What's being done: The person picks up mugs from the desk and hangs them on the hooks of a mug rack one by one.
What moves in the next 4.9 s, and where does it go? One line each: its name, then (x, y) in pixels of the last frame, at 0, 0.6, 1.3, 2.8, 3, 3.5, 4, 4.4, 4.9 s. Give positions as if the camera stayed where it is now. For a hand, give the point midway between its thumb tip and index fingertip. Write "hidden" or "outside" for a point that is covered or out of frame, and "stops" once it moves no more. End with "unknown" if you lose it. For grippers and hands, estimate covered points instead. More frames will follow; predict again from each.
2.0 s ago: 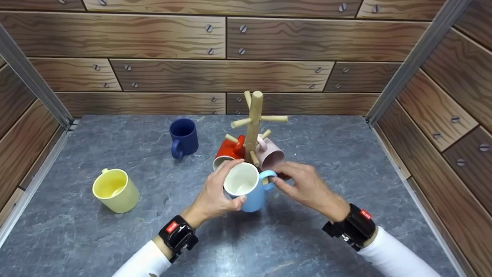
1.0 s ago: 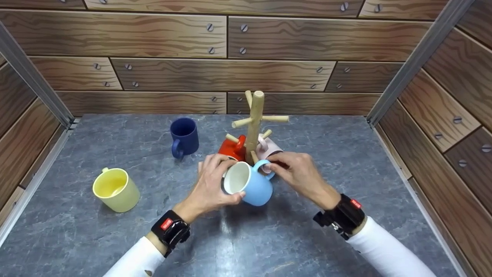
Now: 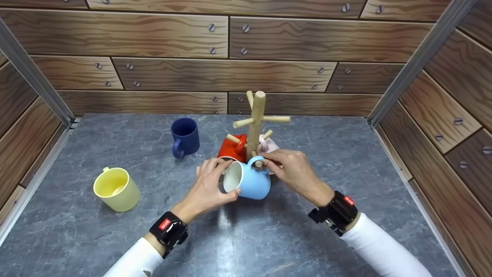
light blue mug: (248, 181) (251, 179) (254, 180) (259, 182) stops
yellow mug: (117, 190) (117, 190) (117, 190) (117, 190) (117, 190) (117, 190) (133, 190) (135, 190) (159, 181)
left hand: (244, 179) (244, 180) (237, 183) (161, 170) (151, 172) (146, 178) (143, 178) (144, 177) (164, 168)
right hand: (268, 162) (268, 160) (274, 158) (310, 155) (311, 155) (312, 156) (311, 158) (308, 159) (307, 156)

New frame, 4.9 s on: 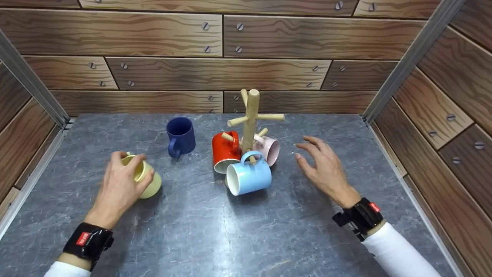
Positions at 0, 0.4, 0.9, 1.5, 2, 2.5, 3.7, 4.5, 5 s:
yellow mug: (143, 177) (162, 171) (185, 172) (210, 174) (224, 174) (231, 174) (220, 166) (216, 147) (215, 143)
left hand: (160, 167) (179, 162) (202, 161) (224, 167) (238, 167) (244, 169) (220, 154) (207, 137) (204, 134)
right hand: (303, 154) (296, 155) (285, 159) (261, 163) (254, 149) (253, 149) (253, 146) (250, 135) (249, 134)

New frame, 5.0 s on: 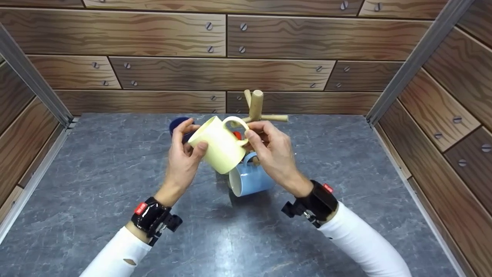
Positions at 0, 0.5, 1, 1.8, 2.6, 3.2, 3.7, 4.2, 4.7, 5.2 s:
yellow mug: (219, 145) (221, 141) (223, 140) (230, 140) (238, 144) stops
left hand: (207, 135) (209, 130) (210, 131) (221, 137) (218, 134) (241, 129) (246, 130) stops
right hand: (253, 135) (257, 135) (257, 138) (263, 134) (278, 137) (298, 122) (294, 122) stops

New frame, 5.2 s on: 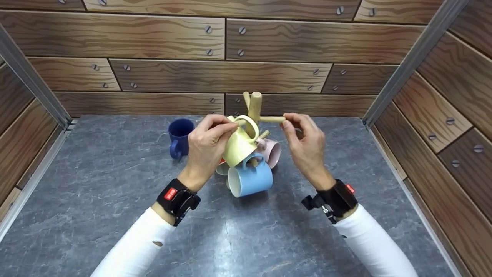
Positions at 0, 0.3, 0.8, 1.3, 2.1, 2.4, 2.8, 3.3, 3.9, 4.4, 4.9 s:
light blue mug: (250, 179) (250, 179) (242, 176) (239, 173) (233, 164) (235, 173) (235, 173) (235, 173) (237, 171) (233, 164) (228, 159)
yellow mug: (239, 144) (239, 143) (234, 131) (237, 127) (245, 122) (240, 116) (240, 116) (240, 116) (242, 112) (246, 113) (242, 117)
left hand: (245, 130) (242, 127) (239, 119) (240, 114) (248, 108) (250, 111) (272, 142) (271, 142) (265, 140) (257, 136) (226, 131)
right hand: (290, 124) (289, 125) (286, 131) (280, 136) (267, 143) (282, 132) (300, 111) (292, 109) (293, 112) (293, 114) (306, 126)

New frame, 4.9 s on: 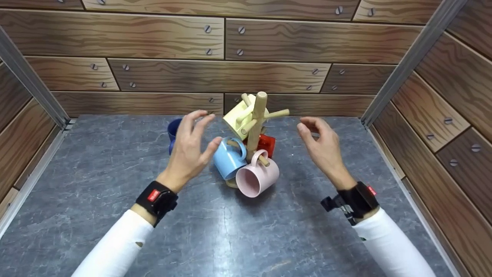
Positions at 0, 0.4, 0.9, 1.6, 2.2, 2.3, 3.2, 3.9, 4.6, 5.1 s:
dark blue mug: (174, 134) (174, 134) (174, 134) (174, 134) (174, 134) (174, 134) (194, 134) (199, 139) (218, 148) hidden
left hand: (226, 131) (209, 132) (202, 129) (200, 125) (198, 125) (197, 125) (195, 130) (195, 128) (197, 124) (204, 126)
right hand: (306, 126) (309, 144) (307, 160) (307, 163) (304, 163) (305, 163) (304, 162) (302, 162) (302, 160) (297, 156)

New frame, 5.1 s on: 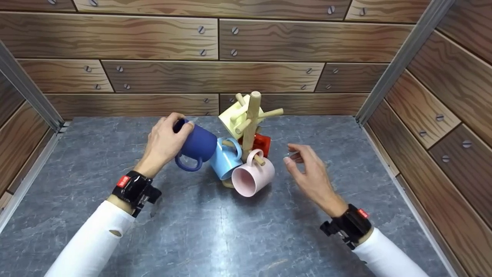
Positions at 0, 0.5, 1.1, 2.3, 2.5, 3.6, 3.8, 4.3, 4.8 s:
dark blue mug: (197, 144) (213, 151) (221, 156) (226, 155) (225, 153) (227, 143) stops
left hand: (199, 126) (211, 133) (218, 139) (230, 138) (227, 137) (225, 129) stops
right hand: (292, 155) (273, 162) (243, 177) (239, 175) (243, 169) (257, 142) (257, 139) (259, 138) (259, 136)

